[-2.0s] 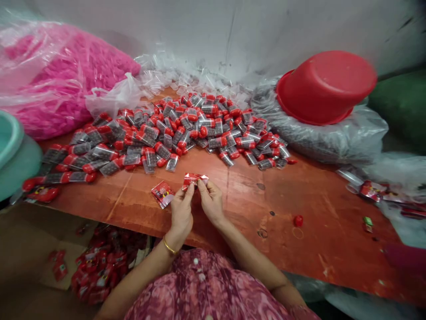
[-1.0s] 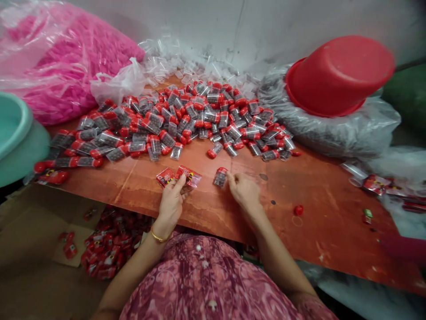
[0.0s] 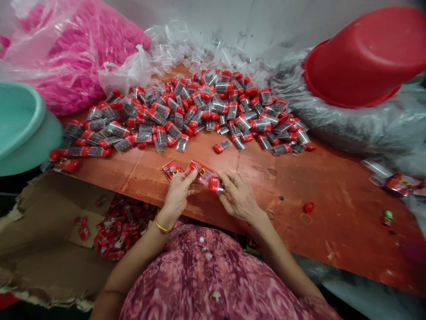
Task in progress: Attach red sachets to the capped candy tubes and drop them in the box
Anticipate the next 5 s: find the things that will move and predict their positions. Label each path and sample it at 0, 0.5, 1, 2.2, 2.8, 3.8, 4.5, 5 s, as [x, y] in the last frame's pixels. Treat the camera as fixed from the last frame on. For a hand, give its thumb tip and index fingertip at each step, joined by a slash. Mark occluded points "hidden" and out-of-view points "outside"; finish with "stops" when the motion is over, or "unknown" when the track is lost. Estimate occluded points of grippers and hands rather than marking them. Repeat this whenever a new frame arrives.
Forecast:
red printed sachet: [202, 173] [199, 174] [197, 175] [192, 160] [194, 164] [79, 221] hidden hidden
red-capped candy tube: [216, 184] [214, 186] [213, 189] [206, 174] [205, 174] [83, 229] hidden hidden
red printed sachet: hidden hidden hidden hidden hidden [175, 173] [178, 168] [164, 164]
red-capped candy tube: [222, 146] [222, 146] [222, 146] [222, 146] [222, 146] [214, 159] [209, 167] [209, 167]
left hand: [201, 168]/[200, 175] [200, 169]/[199, 176] [197, 169]/[198, 175] [200, 166]/[196, 169] [204, 168]/[203, 171] [102, 220]/[94, 216] [170, 169]/[172, 164] [157, 173]/[146, 161]
right hand: [222, 190]/[215, 171] [221, 192]/[214, 174] [219, 195]/[212, 175] [209, 180]/[206, 176] [204, 177]/[202, 177] [213, 163]/[211, 154] [175, 174]/[183, 170] [173, 160]/[169, 161]

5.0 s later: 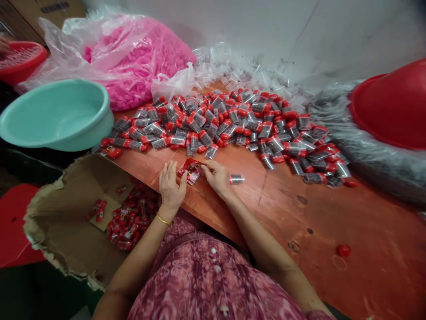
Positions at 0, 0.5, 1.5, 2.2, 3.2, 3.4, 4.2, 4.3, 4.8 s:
red printed sachet: [191, 166] [206, 162] [209, 171] [212, 174] [217, 183] [218, 183] [215, 171] [214, 169] [220, 166]
red-capped candy tube: [234, 180] [234, 180] [235, 178] [228, 188] [235, 193] [235, 190] [233, 182] stops
left hand: [186, 173]/[177, 160] [194, 172]/[190, 163] [213, 165]/[208, 173] [218, 169]/[212, 177] [220, 174]/[216, 184] [224, 175]/[220, 184] [230, 175]/[223, 177] [229, 173]/[223, 176] [232, 174]/[230, 177]
right hand: [202, 164]/[197, 164] [213, 159]/[210, 164] [236, 184]/[238, 170] [233, 192]/[231, 183] [242, 198]/[229, 194] [241, 197]/[228, 192] [229, 187]/[228, 183] [229, 187]/[228, 182] [226, 184]/[223, 180]

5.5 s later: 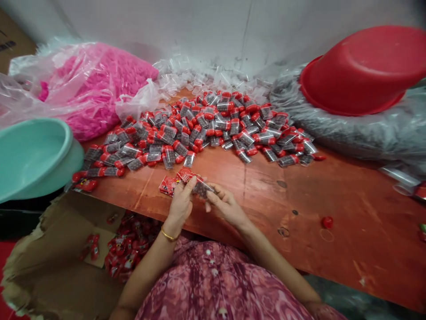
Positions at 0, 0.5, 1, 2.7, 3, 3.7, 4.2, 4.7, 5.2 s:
red printed sachet: [188, 178] [181, 188] [98, 239] hidden hidden hidden hidden hidden hidden
red-capped candy tube: [200, 188] [188, 194] [98, 246] hidden hidden hidden hidden hidden hidden
red printed sachet: hidden hidden [177, 183] [198, 167] [199, 171] [186, 191] [186, 191] [192, 188] [202, 191]
red-capped candy tube: hidden hidden hidden hidden hidden [205, 181] [208, 183] [214, 195] [217, 188]
red printed sachet: hidden hidden hidden [178, 177] [185, 171] [181, 175] stops
left hand: [201, 177]/[201, 179] [198, 193]/[199, 194] [109, 233]/[99, 229] [183, 178]/[183, 184] [187, 176]/[179, 160] [186, 186]/[182, 194] [185, 182]/[185, 187] [200, 184]/[197, 192] [207, 191]/[203, 198]
right hand: [206, 193]/[202, 192] [196, 195]/[209, 200] [234, 162]/[240, 149] [198, 171]/[197, 180] [202, 167]/[206, 180] [191, 191]/[189, 200] [207, 189]/[213, 183] [212, 202]/[214, 194] [210, 193]/[216, 186]

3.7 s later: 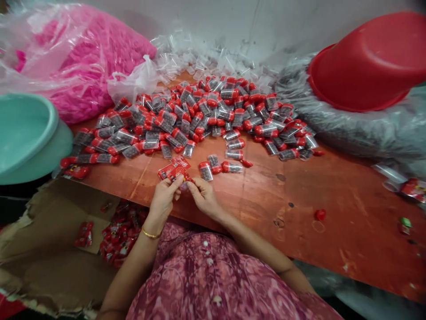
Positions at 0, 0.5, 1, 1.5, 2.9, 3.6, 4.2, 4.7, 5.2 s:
red printed sachet: [184, 181] [185, 181] [191, 178] [201, 182] [198, 176] [197, 170] [196, 171] [174, 189] hidden
red-capped candy tube: [206, 172] [207, 174] [216, 186] [218, 179] [214, 191] [210, 184] [204, 180] [179, 197] hidden
left hand: [186, 176]/[181, 185] [185, 171]/[184, 177] [201, 174]/[197, 183] [207, 181]/[203, 189] [209, 185]/[204, 182] [208, 174]/[206, 179] [205, 178]/[207, 180] [182, 193]/[183, 194] [128, 211]/[122, 200]
right hand: [191, 182]/[188, 190] [206, 180]/[212, 174] [212, 193]/[214, 185] [210, 184]/[217, 177] [215, 190]/[213, 193] [209, 186]/[207, 185] [208, 182]/[204, 185] [192, 190]/[200, 188] [200, 177]/[195, 170]

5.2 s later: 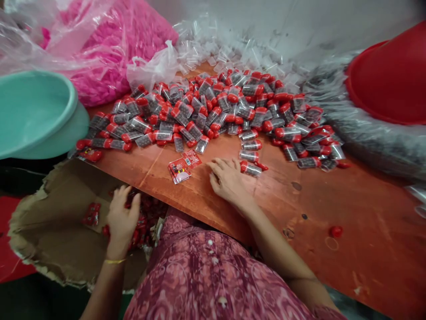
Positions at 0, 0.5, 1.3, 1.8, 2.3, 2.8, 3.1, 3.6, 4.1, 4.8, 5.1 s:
red printed sachet: [192, 159] [194, 159] [220, 177] [206, 175] [217, 178] [200, 179] [202, 179] [201, 176] [212, 181] [204, 177] [205, 171]
red-capped candy tube: [230, 163] [230, 163] [230, 163] [230, 163] [230, 163] [230, 163] [228, 173] [232, 185] [235, 197] [223, 191] [222, 185]
left hand: [136, 199]/[131, 187] [187, 176]/[182, 165] [199, 170]/[215, 181] [206, 173]/[202, 180] [212, 192]/[207, 185] [196, 177]/[196, 179] [197, 172]/[197, 178] [199, 168]/[197, 173] [209, 171]/[207, 178] [216, 176]/[205, 177] [215, 174]/[207, 173]
right hand: [210, 174]/[206, 166] [201, 161]/[199, 162] [224, 176]/[216, 175] [220, 189]/[215, 168] [224, 174]/[219, 185] [214, 179]/[201, 186] [222, 178]/[223, 172] [228, 190]/[238, 183] [236, 197]/[228, 196] [226, 192]/[219, 189] [221, 189]/[215, 185]

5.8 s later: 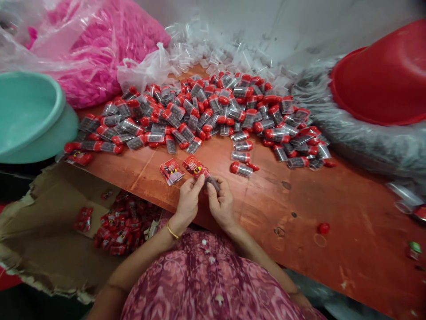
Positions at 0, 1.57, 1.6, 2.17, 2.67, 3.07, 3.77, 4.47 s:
red-capped candy tube: [241, 169] [219, 175] [216, 176] [208, 176] [213, 180] stops
red printed sachet: [172, 172] [172, 172] [172, 172] [174, 168] [175, 168] [178, 166] [185, 158] [197, 149]
left hand: [205, 174]/[207, 178] [118, 207]/[112, 198] [127, 202]/[123, 193] [176, 169]/[175, 165] [172, 169]/[166, 159] [178, 170]/[173, 159] [182, 170]/[183, 163] [186, 160]/[184, 156]
right hand: [208, 186]/[207, 180] [213, 176]/[223, 175] [211, 177]/[221, 175] [199, 174]/[203, 170] [184, 162]/[186, 164] [185, 161]/[185, 163] [193, 152]/[192, 153] [203, 147]/[204, 157]

